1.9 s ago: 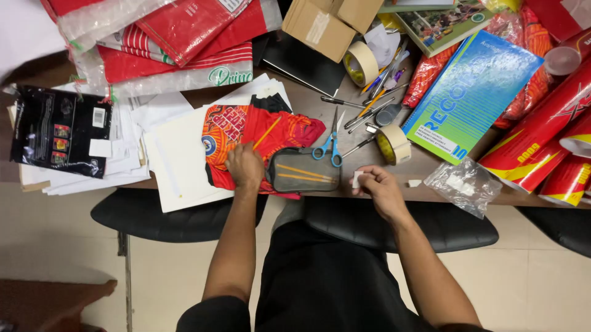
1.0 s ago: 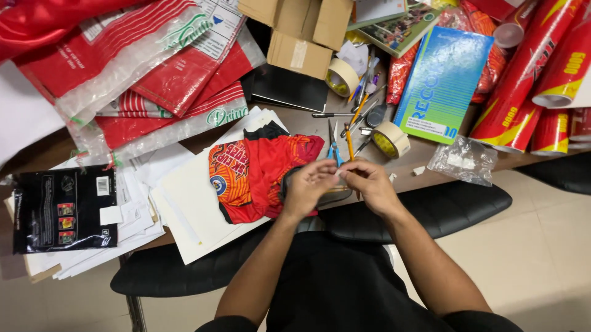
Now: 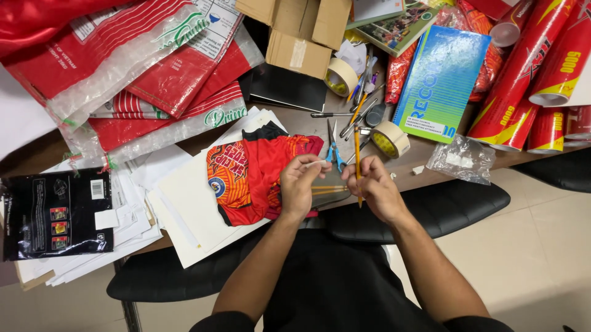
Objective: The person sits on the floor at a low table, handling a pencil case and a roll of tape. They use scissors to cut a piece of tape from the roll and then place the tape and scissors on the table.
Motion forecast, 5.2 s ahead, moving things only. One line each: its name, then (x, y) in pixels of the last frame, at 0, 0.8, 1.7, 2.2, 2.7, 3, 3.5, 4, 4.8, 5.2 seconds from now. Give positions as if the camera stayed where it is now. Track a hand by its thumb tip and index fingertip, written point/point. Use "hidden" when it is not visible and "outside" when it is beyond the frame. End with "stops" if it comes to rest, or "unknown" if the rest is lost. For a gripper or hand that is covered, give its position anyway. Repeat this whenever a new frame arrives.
yellow pencil: (358, 166) (355, 174) (360, 173) (358, 171) (360, 171) (360, 170) (358, 170) (359, 171) (345, 163) (328, 146)
small piece of masking tape: (316, 164) (340, 160) (347, 162) (341, 161) (344, 160) (348, 159) (349, 155) (350, 157) (329, 143) (319, 137)
left hand: (317, 164)/(320, 159) (336, 162)/(342, 152) (350, 168)/(351, 152) (350, 175)/(353, 148) (349, 180)/(357, 149) (347, 180)/(354, 144) (351, 184)/(353, 142) (353, 179)/(356, 144) (331, 149)/(340, 139) (320, 132)/(319, 120)
right hand: (358, 182)/(363, 170) (355, 177)/(343, 174) (359, 173)/(350, 170) (357, 173)/(350, 168) (364, 172)/(358, 181) (361, 171)/(354, 177) (355, 172)/(358, 178) (360, 174)/(348, 171) (342, 168)/(345, 160) (339, 164)/(343, 180)

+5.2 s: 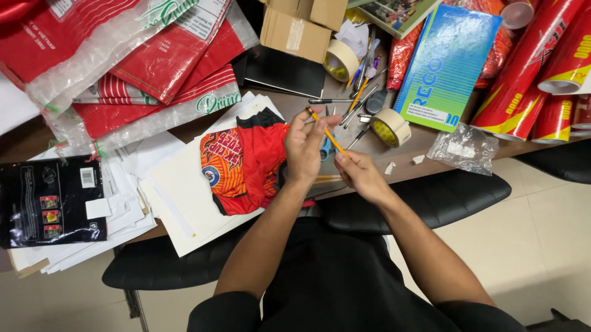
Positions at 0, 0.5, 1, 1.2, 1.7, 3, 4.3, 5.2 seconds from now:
yellow pencil: (330, 136) (264, 160) (286, 172) (262, 181) (278, 185) hidden hidden hidden
yellow pencil: (361, 90) (361, 90) (361, 90) (361, 90) (361, 90) (361, 90) (383, 95) (513, 130)
gray mesh pencil case: (319, 180) (317, 167) (318, 165) (316, 167) (316, 166) (329, 164) (316, 169) (316, 169)
purple ribbon: (370, 72) (370, 72) (370, 72) (370, 72) (370, 72) (370, 72) (395, 73) (539, 105)
small piece of masking tape: (320, 126) (307, 148) (295, 167) (271, 176) (291, 177) hidden hidden hidden
left hand: (321, 121)/(320, 109) (265, 161)/(277, 165) (273, 182)/(274, 175) (247, 189)/(250, 182) (264, 192)/(267, 183) (296, 165)/(295, 159) (359, 119)/(355, 120) (441, 163)/(434, 170)
right hand: (340, 155)/(343, 171) (297, 199)/(294, 191) (308, 179)/(299, 175) (306, 192)/(290, 175) (312, 187)/(306, 177) (308, 180)/(306, 169) (426, 180)/(422, 174) (504, 103)/(488, 95)

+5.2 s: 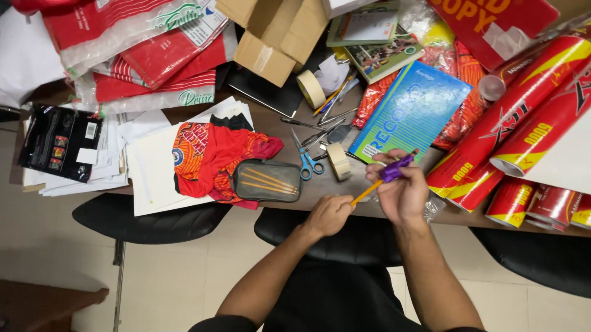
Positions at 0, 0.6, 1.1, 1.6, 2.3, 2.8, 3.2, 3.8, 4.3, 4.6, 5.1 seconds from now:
yellow pencil: (374, 186) (350, 186) (257, 190) (225, 159) (251, 185) (232, 155) (230, 163) (174, 147) (226, 156) (217, 158) (227, 155)
purple ribbon: (394, 170) (374, 168) (413, 154) (243, 124) (285, 154) (240, 119) (277, 123) (277, 123) (264, 112) (284, 125) (256, 112)
left hand: (350, 204)/(346, 209) (347, 190)/(345, 202) (259, 207)/(255, 219) (234, 170)/(242, 177) (257, 196)/(255, 210) (238, 163)/(244, 174) (235, 173)/(237, 185) (184, 159)/(190, 162) (232, 167)/(241, 170) (220, 169)/(229, 173) (232, 169)/(235, 164)
right hand: (400, 163)/(391, 151) (383, 145)/(384, 169) (494, 136)/(489, 150) (279, 122)/(289, 111) (331, 112)/(324, 121) (256, 122)/(247, 127) (319, 99)/(308, 100) (317, 80)/(315, 88) (271, 110)/(260, 119) (341, 97)/(327, 96) (252, 122)/(243, 133)

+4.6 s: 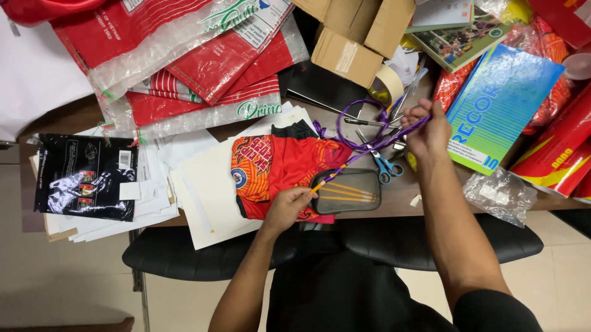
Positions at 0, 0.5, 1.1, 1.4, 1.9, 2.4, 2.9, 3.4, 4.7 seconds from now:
yellow pencil: (319, 186) (326, 181) (311, 184) (307, 182) (306, 173) (327, 181) (335, 160) (340, 160) (340, 164)
purple ribbon: (369, 136) (357, 130) (361, 133) (361, 127) (346, 120) (357, 126) stops
purple-tinged tape scrap: hidden hidden hidden hidden (313, 165) (332, 170) (339, 161) (345, 163) (360, 147)
left hand: (309, 194)/(315, 197) (320, 193)/(319, 186) (303, 194)/(301, 190) (295, 198)/(296, 194) (295, 189)/(294, 184) (317, 191)/(328, 196) (325, 175)/(328, 176) (331, 177)/(334, 184) (352, 173)/(353, 176)
right hand: (437, 102)/(418, 101) (347, 140)/(333, 153) (419, 96)/(416, 119) (424, 95)/(420, 110) (378, 123)/(370, 111) (334, 171)/(328, 166) (349, 166)/(349, 173) (353, 166)/(354, 174) (353, 168)/(347, 161)

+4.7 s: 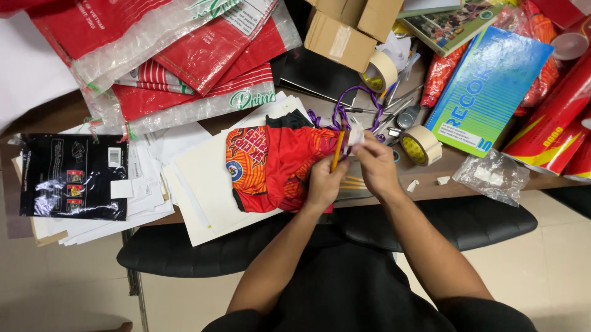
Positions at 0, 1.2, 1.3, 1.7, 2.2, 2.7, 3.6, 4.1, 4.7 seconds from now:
yellow pencil: (337, 153) (376, 140) (384, 145) (424, 152) stops
masking tape roll: (420, 146) (427, 144) (431, 144) (463, 152) (472, 167) (467, 172) (459, 174) (452, 174) (460, 176)
blue-handled scissors: (378, 150) (378, 150) (378, 150) (378, 150) (378, 150) (378, 150) (379, 159) (387, 193) (455, 170)
purple-tinged tape scrap: (356, 136) (323, 121) stops
left hand: (349, 161)/(350, 164) (359, 165)/(361, 147) (371, 167)/(372, 152) (440, 167)/(447, 147) (445, 180)/(453, 156) (434, 185)/(441, 163) (389, 164)/(372, 152) (393, 206)/(389, 197) (438, 182)/(442, 164)
right hand: (351, 155)/(344, 149) (420, 150)/(439, 141) (425, 154)/(439, 142) (448, 164)/(453, 148) (448, 165)/(449, 168) (451, 172)/(450, 174) (451, 171)/(454, 171) (448, 173)/(449, 173) (451, 172)/(450, 167)

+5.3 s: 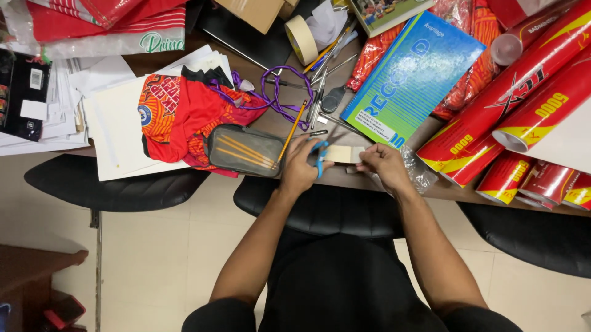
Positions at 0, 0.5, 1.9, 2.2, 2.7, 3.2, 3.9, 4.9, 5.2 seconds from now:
masking tape roll: (338, 154) (335, 140) (342, 139) (341, 137) (341, 137) (336, 134) stops
blue-handled scissors: (319, 154) (330, 194) (347, 173) (349, 172) (349, 171) (342, 180) (325, 185) (204, 109) (203, 110)
small piece of masking tape: hidden hidden (367, 148) (366, 147) (366, 147) (355, 151) (345, 158) (296, 157) (268, 151)
left hand: (332, 165)/(320, 141) (330, 220)/(331, 214) (345, 197)/(350, 189) (350, 196)/(355, 188) (350, 195)/(352, 191) (342, 205)/(356, 186) (328, 213)/(335, 184) (192, 123)/(188, 103) (263, 156)/(269, 149)
right hand: (364, 154)/(364, 156) (359, 148)/(358, 152) (369, 149)/(371, 152) (370, 147)/(372, 150) (371, 147)/(372, 149) (379, 151)/(382, 156) (345, 167)/(343, 143) (297, 160)/(298, 154) (272, 155)/(274, 154)

